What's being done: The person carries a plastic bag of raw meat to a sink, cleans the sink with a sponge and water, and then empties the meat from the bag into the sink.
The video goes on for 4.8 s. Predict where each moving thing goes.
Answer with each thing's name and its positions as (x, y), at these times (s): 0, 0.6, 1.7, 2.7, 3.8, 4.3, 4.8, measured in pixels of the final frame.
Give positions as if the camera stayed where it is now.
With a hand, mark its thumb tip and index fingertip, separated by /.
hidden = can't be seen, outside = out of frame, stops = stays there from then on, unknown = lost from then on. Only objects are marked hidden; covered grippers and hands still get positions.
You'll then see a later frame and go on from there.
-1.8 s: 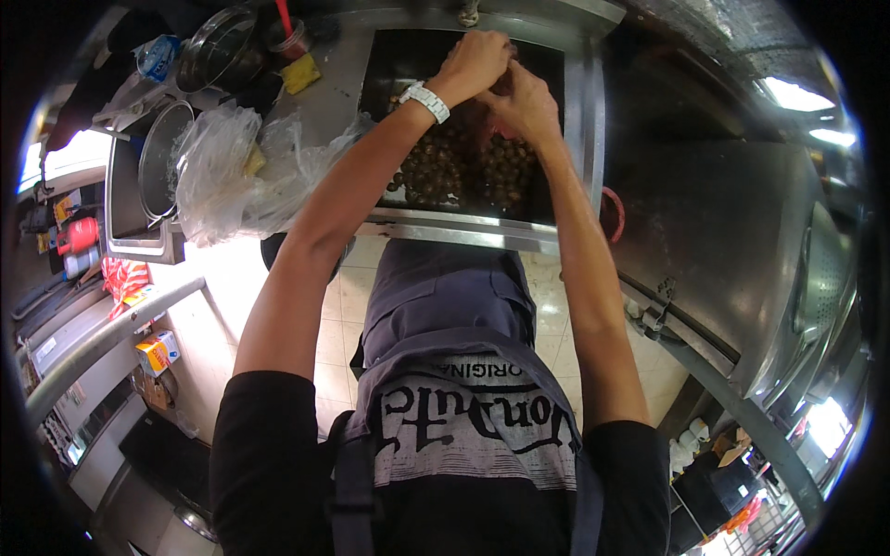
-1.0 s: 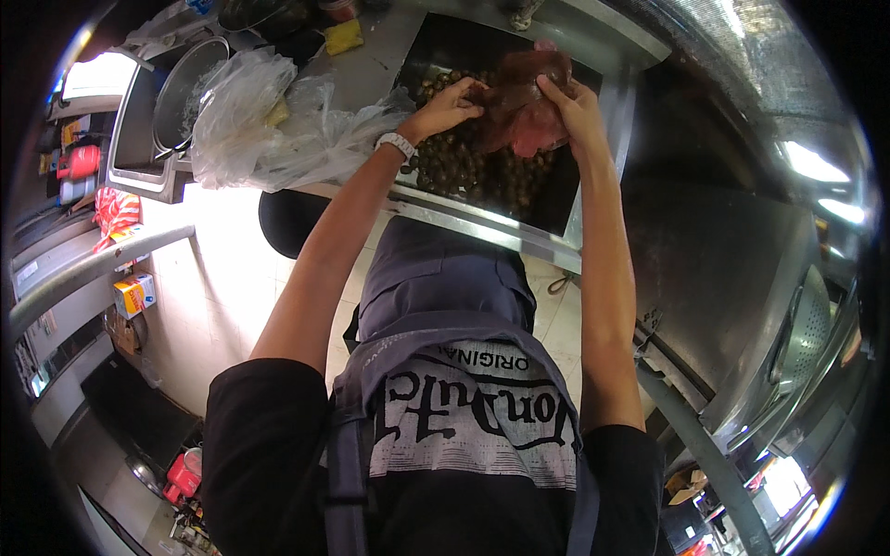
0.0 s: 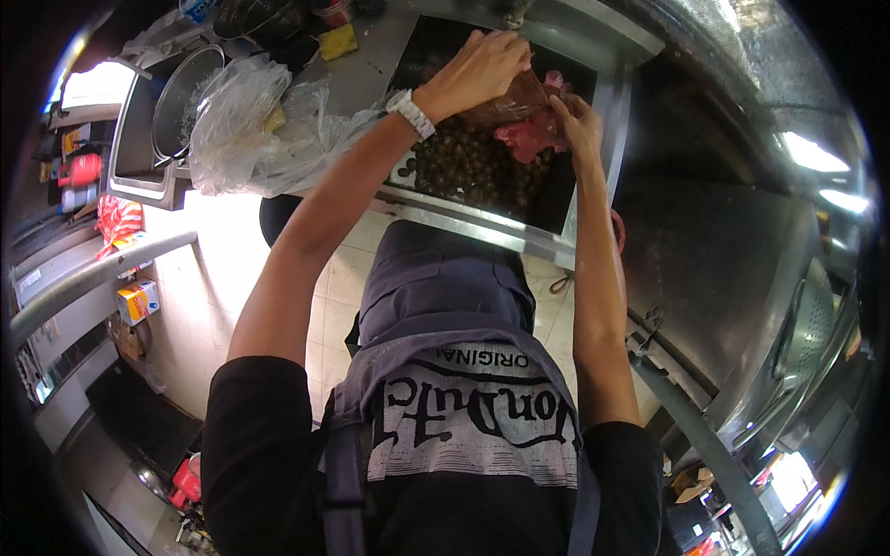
red-pink plastic bag: (523, 114) (582, 107) (570, 105) (498, 82) (546, 109) (554, 94) (424, 78)
large clear plastic bag: (267, 133) (267, 133) (267, 133) (267, 133) (258, 157) (273, 145) (252, 123)
left hand: (522, 64)/(515, 58) (460, 24)/(452, 20) outside (462, 70)/(476, 79) (269, 147)/(266, 118) (217, 75)/(212, 70) (153, 166)/(154, 155)
right hand: (554, 97)/(558, 100) (643, 111)/(644, 112) (672, 93)/(675, 98) (528, 69)/(516, 60) (566, 118)/(567, 100) (581, 106)/(575, 80) (451, 69)/(446, 52)

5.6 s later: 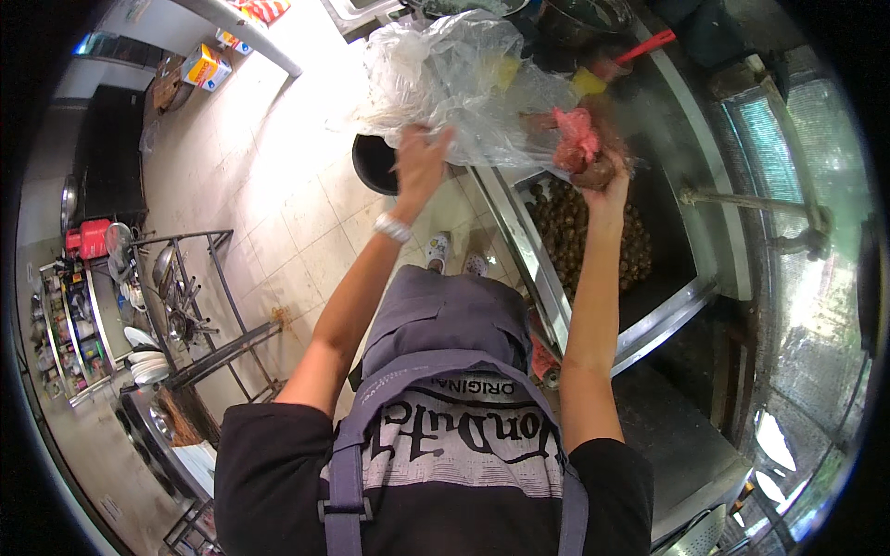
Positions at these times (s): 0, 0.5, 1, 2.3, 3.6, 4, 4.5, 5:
red-pink plastic bag: (581, 142) (574, 116) (353, 107) (213, 198) outside outside hidden hidden
large clear plastic bag: (448, 95) (466, 86) (429, 127) (228, 227) (232, 8) outside outside outside
left hand: (441, 125)/(425, 128) (453, 72)/(450, 52) (324, 104)/(324, 84) (149, 204)/(140, 197) (235, 4)/outside outside outside outside
right hand: (602, 146)/(603, 134) (600, 116)/(588, 106) (339, 105)/(355, 101) (255, 194)/(254, 198) outside outside outside outside

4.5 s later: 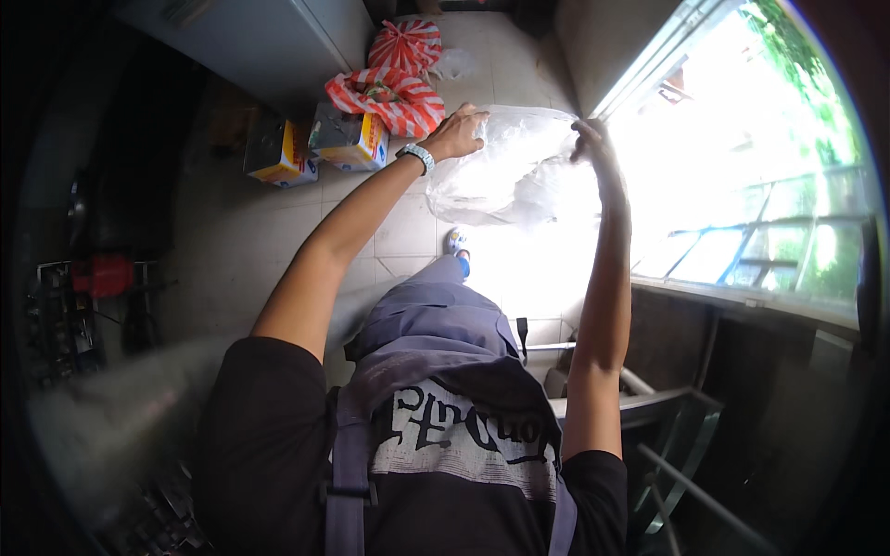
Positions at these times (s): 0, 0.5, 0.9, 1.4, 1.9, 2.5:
large clear plastic bag: (506, 167) (499, 49) (469, 24) (446, 42) (386, 65) (412, 61)
left hand: (479, 144)/(487, 119) (495, 49)/(481, 23) (456, 8)/(455, 7) (367, 51)/(357, 65) (352, 90)/(347, 96) (350, 62)/(344, 54)
right hand: (580, 124)/(573, 128) (479, 3)/(475, 7) (474, 44)/(468, 13) (439, 33)/(440, 32) (387, 52)/(384, 53) (380, 79)/(380, 82)

